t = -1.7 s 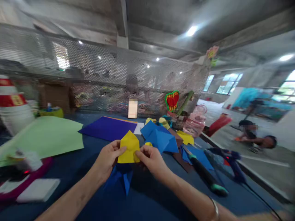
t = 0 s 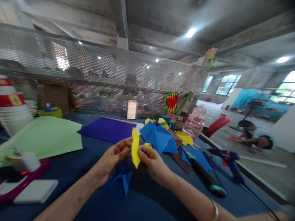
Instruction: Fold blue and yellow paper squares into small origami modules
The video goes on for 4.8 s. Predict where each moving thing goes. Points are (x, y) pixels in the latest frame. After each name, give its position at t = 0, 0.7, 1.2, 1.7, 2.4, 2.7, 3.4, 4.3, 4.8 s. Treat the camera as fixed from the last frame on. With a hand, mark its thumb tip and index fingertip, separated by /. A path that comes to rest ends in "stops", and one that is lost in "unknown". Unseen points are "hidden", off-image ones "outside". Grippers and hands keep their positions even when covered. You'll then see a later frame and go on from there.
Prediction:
left hand: (130, 146)/(135, 141) (129, 145)/(128, 147) (132, 150)/(131, 147) (131, 146)/(132, 146) (130, 151)/(132, 146) (132, 150)/(133, 147) (124, 140)/(125, 140) (132, 148)/(131, 144) (131, 151)/(128, 144)
right hand: (137, 150)/(137, 157) (137, 150)/(136, 152) (138, 151)/(140, 154) (138, 151)/(140, 154) (138, 152)/(136, 150) (137, 154)/(136, 149) (136, 153)/(136, 153) (136, 154)/(136, 154) (143, 145)/(141, 141)

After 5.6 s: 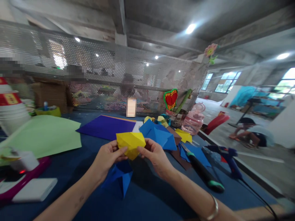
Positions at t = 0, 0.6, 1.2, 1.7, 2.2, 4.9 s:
folded yellow origami paper: (131, 144) (131, 145) (133, 143) (130, 150) (134, 147) (137, 147)
left hand: (131, 147)/(129, 142) (124, 141)/(124, 140) (126, 141)/(126, 140) (132, 151)/(136, 145) (126, 139)/(129, 141) (130, 151)/(132, 147)
right hand: (137, 148)/(137, 142) (135, 150)/(135, 147) (136, 150)/(136, 144) (147, 151)/(136, 150) (138, 149)/(139, 149) (137, 153)/(137, 151)

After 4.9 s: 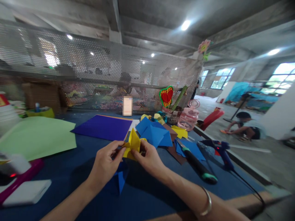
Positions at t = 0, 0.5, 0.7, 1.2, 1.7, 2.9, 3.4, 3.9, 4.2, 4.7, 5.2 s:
folded yellow origami paper: (133, 144) (134, 147) (133, 149) (129, 149) (129, 154) (127, 156) (128, 155) (129, 152) (128, 153) (126, 155) (126, 153)
left hand: (126, 149)/(127, 145) (125, 150)/(130, 148) (125, 150)/(132, 148) (127, 150)/(129, 150) (126, 149)/(128, 145) (127, 151)/(128, 148) (127, 150)/(128, 148) (120, 140)/(121, 141) (126, 154)/(128, 140) (124, 145)/(126, 145) (125, 142)/(124, 145)
right hand: (133, 151)/(133, 149) (134, 149)/(134, 148) (135, 149)/(133, 144) (131, 153)/(129, 153) (133, 151)/(136, 157) (130, 151)/(129, 158) (131, 151)/(128, 154) (135, 149)/(135, 154) (134, 150)/(131, 152) (132, 153)/(130, 154) (133, 150)/(132, 153)

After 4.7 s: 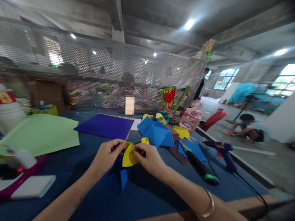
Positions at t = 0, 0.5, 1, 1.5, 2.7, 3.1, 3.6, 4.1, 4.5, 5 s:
folded yellow origami paper: (129, 154) (128, 152) (127, 149) (126, 149) (137, 144) (137, 145) (127, 149) (126, 145) (128, 144) (127, 138)
folded blue origami paper: (120, 175) (120, 175) (120, 175) (120, 175) (120, 175) (120, 175) (120, 175) (120, 175) (120, 175) (128, 156)
left hand: (127, 143)/(129, 144) (127, 140)/(126, 143) (127, 143)/(129, 143) (128, 144)/(129, 142) (121, 153)/(120, 151) (120, 152)/(121, 151) (122, 150)/(122, 151) (121, 145)/(118, 149) (123, 145)/(124, 146) (125, 139)/(126, 142)
right hand: (134, 152)/(132, 153) (135, 149)/(134, 152) (135, 148)/(134, 151) (135, 147)/(135, 151) (145, 144)/(144, 136) (142, 146)/(142, 137) (138, 148)/(136, 145) (135, 151)/(135, 151) (129, 168)/(128, 168) (138, 147)/(137, 150)

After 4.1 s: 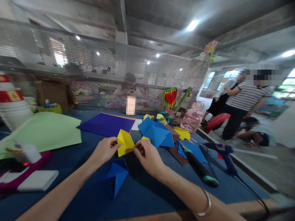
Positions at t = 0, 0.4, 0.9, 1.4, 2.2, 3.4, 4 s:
folded yellow origami paper: (125, 143) (128, 143) (127, 137) stops
folded blue origami paper: (115, 176) (115, 176) (127, 156) (125, 154) (126, 151) (128, 145) (129, 146)
left hand: (121, 144)/(118, 148) (123, 144)/(124, 146) (126, 138)/(126, 141) (126, 148)/(128, 145) (127, 144)/(127, 142) (128, 137)/(127, 138) (127, 140)/(122, 147)
right hand: (135, 150)/(134, 150) (128, 166)/(127, 167) (138, 147)/(137, 149) (138, 142)/(137, 148) (135, 146)/(133, 145) (131, 150)/(134, 151) (130, 150)/(132, 151)

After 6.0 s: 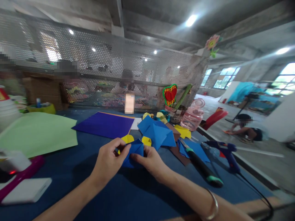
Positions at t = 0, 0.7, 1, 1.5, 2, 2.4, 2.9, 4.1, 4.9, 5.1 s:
folded blue origami paper: (133, 153) (133, 152) (132, 152) (131, 153) (135, 150) (134, 149) (137, 149) (133, 147) (135, 149) (135, 149)
left hand: (130, 146)/(128, 150) (131, 147)/(127, 154) (129, 147)/(121, 156) (134, 149)/(128, 153) (131, 151)/(129, 150) (130, 148)/(126, 154) (131, 151)/(132, 150) (132, 145)/(131, 147) (132, 147)/(136, 147) (133, 149)/(136, 145)
right hand: (130, 155)/(131, 155) (131, 159)/(134, 160) (132, 159)/(134, 160) (134, 159)/(133, 160) (133, 155)/(134, 158) (134, 157)/(136, 161) (133, 153)/(132, 158) (133, 152)/(134, 149) (137, 150)/(135, 146) (137, 149)/(135, 146)

